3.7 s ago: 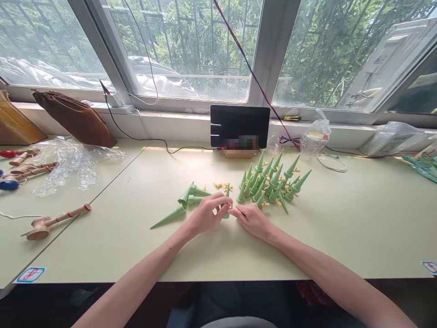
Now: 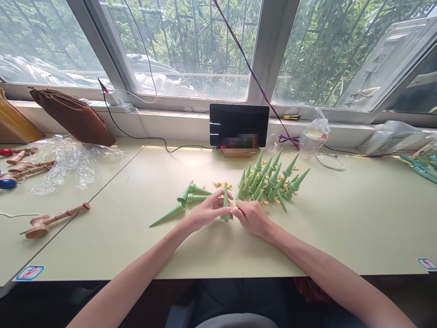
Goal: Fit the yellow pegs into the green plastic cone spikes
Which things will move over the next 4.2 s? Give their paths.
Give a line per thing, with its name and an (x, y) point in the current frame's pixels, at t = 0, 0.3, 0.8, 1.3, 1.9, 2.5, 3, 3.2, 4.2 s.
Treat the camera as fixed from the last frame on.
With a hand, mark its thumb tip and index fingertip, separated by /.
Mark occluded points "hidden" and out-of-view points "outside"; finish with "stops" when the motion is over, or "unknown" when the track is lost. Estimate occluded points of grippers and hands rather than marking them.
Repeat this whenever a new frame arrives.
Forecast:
green plastic cone spike: (226, 203) (229, 207) (229, 208) (231, 206) (229, 203) (231, 206) (232, 208) (231, 212) (231, 206)
left hand: (233, 208)/(234, 200) (236, 212)/(239, 205) (238, 215)/(238, 210) (238, 214)/(238, 211) (238, 211)/(238, 210) (242, 215)/(240, 210) (238, 214)/(238, 214) stops
right hand: (232, 207)/(238, 218) (233, 214)/(241, 221) (236, 209)/(238, 222) (241, 202)/(245, 218) (242, 199)/(250, 215) (240, 203)/(242, 219) stops

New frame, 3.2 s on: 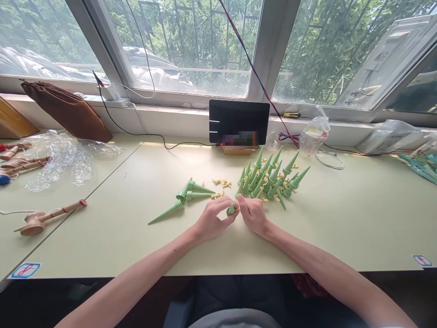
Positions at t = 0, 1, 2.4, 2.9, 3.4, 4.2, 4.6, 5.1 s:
green plastic cone spike: (231, 210) (231, 203) (231, 208) (236, 216) (225, 199) (242, 200) (241, 191) (241, 190)
small yellow peg: (238, 208) (238, 208) (237, 206) (235, 202) (233, 198) hidden hidden hidden
left hand: (237, 212)/(240, 212) (238, 211)/(239, 210) (236, 210)/(240, 209) (233, 212)/(243, 214) (231, 200)/(231, 203) (235, 207)/(238, 204) (210, 194)/(216, 193) (203, 198)/(210, 198)
right hand: (240, 198)/(244, 217) (241, 198)/(244, 215) (239, 196)/(248, 212) (236, 194)/(245, 214) (241, 196)/(244, 212) (238, 199)/(235, 200) (245, 194)/(240, 190) (248, 191)/(244, 181)

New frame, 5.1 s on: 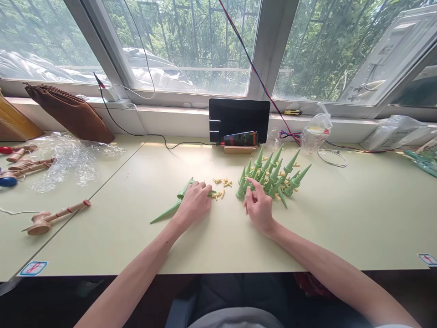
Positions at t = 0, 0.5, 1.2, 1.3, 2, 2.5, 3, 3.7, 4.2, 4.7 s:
green plastic cone spike: (205, 193) (206, 193) (211, 187) (214, 186) (220, 190) (216, 189) (219, 191) stops
left hand: (203, 197)/(211, 197) (203, 195)/(212, 197) (214, 187)/(217, 185) (216, 187)/(217, 187) (222, 193)/(220, 194) (219, 193)/(217, 198) (223, 195)/(217, 201) (222, 194)/(221, 200) (226, 192)/(217, 198) (226, 190)/(224, 199)
right hand: (249, 190)/(245, 180) (237, 203)/(231, 202) (229, 208)/(221, 190) (228, 208)/(220, 190) (229, 205)/(221, 194) (232, 204)/(224, 198) (237, 203)/(228, 204) (237, 205)/(230, 205) (233, 204)/(225, 201) (233, 204)/(226, 202)

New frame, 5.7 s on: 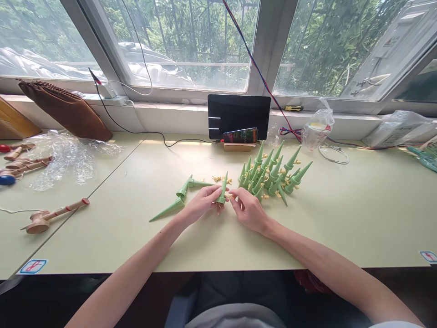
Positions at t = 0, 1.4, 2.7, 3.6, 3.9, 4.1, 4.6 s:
green plastic cone spike: (223, 190) (225, 189) (230, 191) (231, 194) (230, 196) (229, 199) (226, 203)
small yellow peg: (229, 198) (232, 199) (232, 201) (235, 202) (234, 203) (233, 207) (232, 213)
left hand: (225, 189)/(231, 195) (228, 194)/(227, 196) (231, 197)/(230, 198) (232, 206)/(233, 199) (231, 207)/(230, 203) (229, 209)/(227, 205) (229, 217)/(219, 210)
right hand: (231, 200)/(227, 198) (232, 200)/(227, 196) (232, 195)/(232, 201) (234, 193)/(241, 208) (232, 195)/(241, 209) (231, 198)/(240, 211) (229, 205)/(242, 214)

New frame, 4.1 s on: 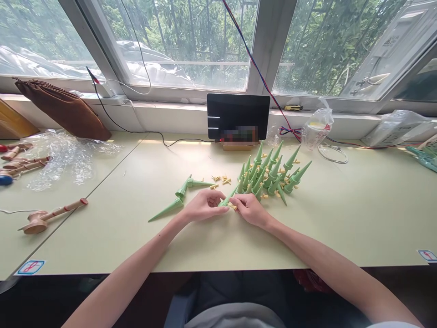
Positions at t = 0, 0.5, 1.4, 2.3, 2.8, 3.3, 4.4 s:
left hand: (229, 209)/(226, 205) (228, 217)/(218, 210) (228, 213)/(223, 207) (225, 208)/(226, 203) (227, 203)/(228, 199) stops

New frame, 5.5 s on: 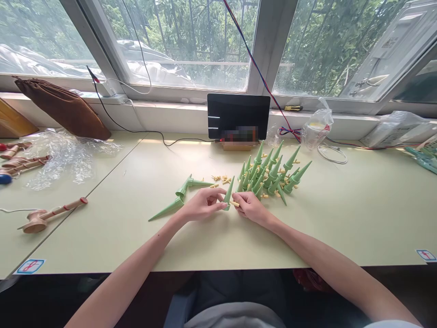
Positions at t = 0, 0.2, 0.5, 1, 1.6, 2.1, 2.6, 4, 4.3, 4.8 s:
green plastic cone spike: (228, 195) (228, 195) (228, 196) (227, 201) (227, 206) (228, 198) (230, 193) (228, 200) (227, 204) (227, 207)
small yellow peg: (236, 204) (235, 204) (235, 204) (233, 208) (231, 213) (235, 207) (237, 201) (234, 205) (233, 210) (232, 211)
left hand: (227, 205)/(228, 199) (227, 205)/(229, 200) (227, 205)/(232, 202) (227, 207)/(231, 209) (227, 208)/(224, 218) (228, 206)/(230, 207) (230, 202)/(233, 196) (229, 204)/(230, 200) (227, 206)/(228, 205) (228, 208)/(228, 207)
right hand: (232, 194)/(241, 207) (232, 194)/(241, 208) (231, 195)/(241, 209) (230, 199)/(239, 212) (229, 205)/(241, 213) (231, 197)/(239, 210) (233, 191)/(241, 204) (230, 197)/(240, 210) (229, 201)/(237, 214) (230, 206)/(240, 214)

